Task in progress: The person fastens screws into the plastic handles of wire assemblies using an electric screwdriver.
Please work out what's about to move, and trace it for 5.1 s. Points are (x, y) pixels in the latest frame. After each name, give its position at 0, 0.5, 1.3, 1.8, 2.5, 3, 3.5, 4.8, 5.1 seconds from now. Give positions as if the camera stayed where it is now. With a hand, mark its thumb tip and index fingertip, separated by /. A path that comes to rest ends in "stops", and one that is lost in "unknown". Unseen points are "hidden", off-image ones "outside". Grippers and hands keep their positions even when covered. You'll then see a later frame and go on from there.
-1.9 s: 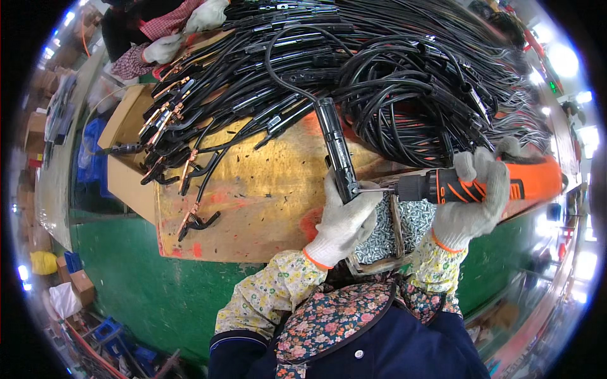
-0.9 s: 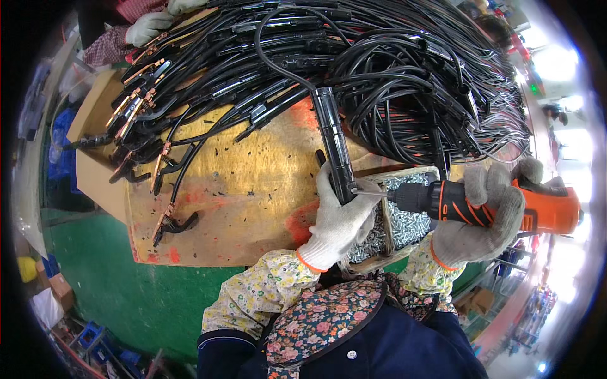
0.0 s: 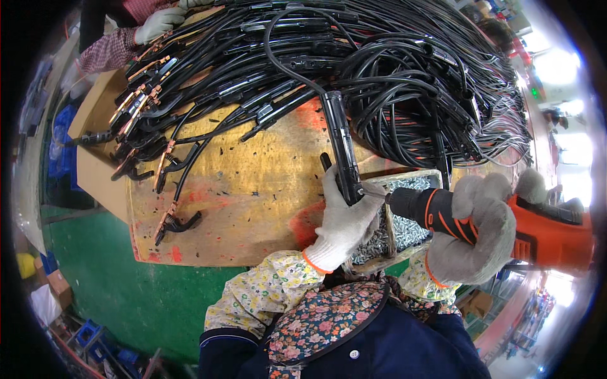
orange electric screwdriver: (493, 224) (493, 201) (508, 261) (491, 236) (451, 179) stops
wire assembly with black plastic handle: (342, 148) (341, 147) (530, 138) hidden hidden hidden hidden hidden hidden
wire assembly with black plastic handle: (279, 109) (279, 109) (279, 109) (279, 109) (279, 109) (292, 130) (297, 133) (317, 141) (388, 169)
left hand: (381, 190)/(347, 169) (378, 192)/(350, 170) (538, 201)/(529, 165) (482, 195)/(483, 152) (172, 188)/(172, 174) (154, 148)/(157, 140) (162, 201)/(171, 177) (272, 160)/(319, 187) (356, 179)/(337, 130)
right hand: (496, 208)/(531, 162) (470, 185)/(523, 139) (521, 259)/(531, 257) (501, 226)/(514, 225) (322, 140)/(306, 116) (310, 123)/(302, 110) (306, 138)/(298, 117) (383, 105)/(354, 70) (426, 48)/(401, 28)

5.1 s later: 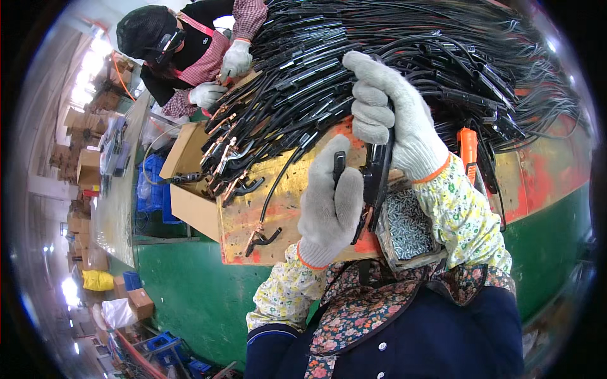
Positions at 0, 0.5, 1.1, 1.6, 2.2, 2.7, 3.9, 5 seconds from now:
orange electric screwdriver: (468, 163) (468, 163) (471, 177) (472, 185) (499, 193) (506, 194) (506, 177) (500, 175)
wire assembly with black plastic handle: (377, 161) (370, 153) (335, 126) (349, 151) (354, 149) (353, 148) (359, 154) (357, 152)
left hand: (353, 173)/(338, 144) (345, 161)/(327, 124) (378, 155)/(355, 137) (377, 173)/(374, 176) (389, 171)/(384, 176) (391, 171)/(386, 177) (361, 173)/(394, 192) (351, 173)/(396, 196)
right hand: (366, 62)/(345, 58) (358, 58)/(346, 51) (405, 109)/(411, 71) (466, 185)/(484, 158) (505, 182)/(518, 140) (503, 188)/(510, 152) (507, 158)/(523, 132) (519, 151)/(525, 120)

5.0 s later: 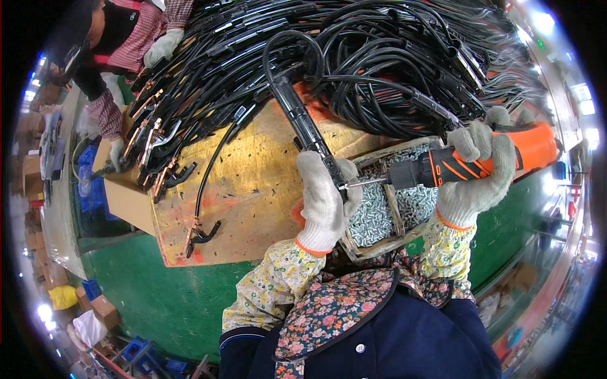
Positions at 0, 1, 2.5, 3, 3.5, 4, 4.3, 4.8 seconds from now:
orange electric screwdriver: (476, 161) (481, 186) (521, 171) (513, 163) (526, 183) (486, 162) (480, 157) (463, 155)
wire assembly with black plastic handle: (305, 128) (305, 126) (301, 133) (301, 133) (304, 136) (313, 135) (315, 135) (318, 137)
left hand: (298, 153)/(352, 178) (303, 153)/(351, 171) (348, 159)/(340, 155) (353, 165)/(340, 155) (359, 169)/(336, 161) (366, 170)/(336, 157) stops
right hand: (505, 142)/(510, 109) (499, 182)/(517, 116) (507, 161)/(521, 137) (497, 151)/(516, 134) (548, 175)/(552, 146) (512, 146)/(517, 96) (500, 144)/(509, 91) (493, 149)/(502, 68)

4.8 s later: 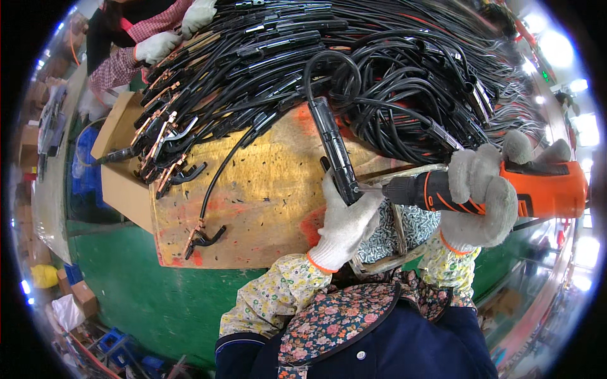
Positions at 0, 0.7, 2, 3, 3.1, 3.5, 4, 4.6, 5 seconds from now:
orange electric screwdriver: (488, 190) (489, 187) (499, 248) (420, 182) (422, 158) stops
wire assembly with black plastic handle: (264, 122) (264, 122) (264, 122) (264, 122) (264, 122) (278, 120) (227, 209) (251, 191) (368, 167)
left hand: (379, 193)/(347, 171) (380, 192)/(352, 172) (421, 161)/(453, 130) (237, 235)/(233, 226) (220, 246)/(215, 242) (189, 241)/(182, 237) (180, 235)/(178, 228) (199, 182)/(265, 187) (362, 137)/(347, 98)
right hand: (506, 185)/(521, 116) (457, 173)/(463, 143) (525, 241)/(535, 237) (403, 172)/(402, 143) (337, 148)/(316, 129) (309, 114)/(290, 101) (246, 211)/(239, 191) (272, 179)/(239, 141) (416, 62)/(414, 75)

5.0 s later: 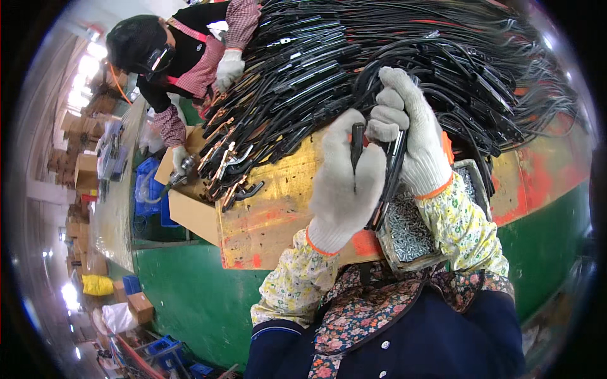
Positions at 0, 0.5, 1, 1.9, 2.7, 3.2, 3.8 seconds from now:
orange electric screwdriver: (447, 153) (446, 170) (445, 185) (500, 202) (514, 198) (490, 185) (498, 210)
wire assembly with black plastic handle: (391, 171) (363, 131) (327, 158) (336, 155) (347, 158) (347, 171) (354, 169)
left hand: (372, 145)/(358, 117) (407, 183)/(385, 145) (365, 189)/(357, 168) (384, 176)/(368, 175) (376, 177)/(380, 186) (353, 188)/(393, 194) (361, 189)/(397, 199)
right hand: (397, 75)/(400, 86) (389, 122)/(398, 67) (444, 185)/(451, 159) (505, 198)/(510, 164) (535, 185)/(548, 153) (514, 158)/(511, 136) (514, 200)/(532, 152)

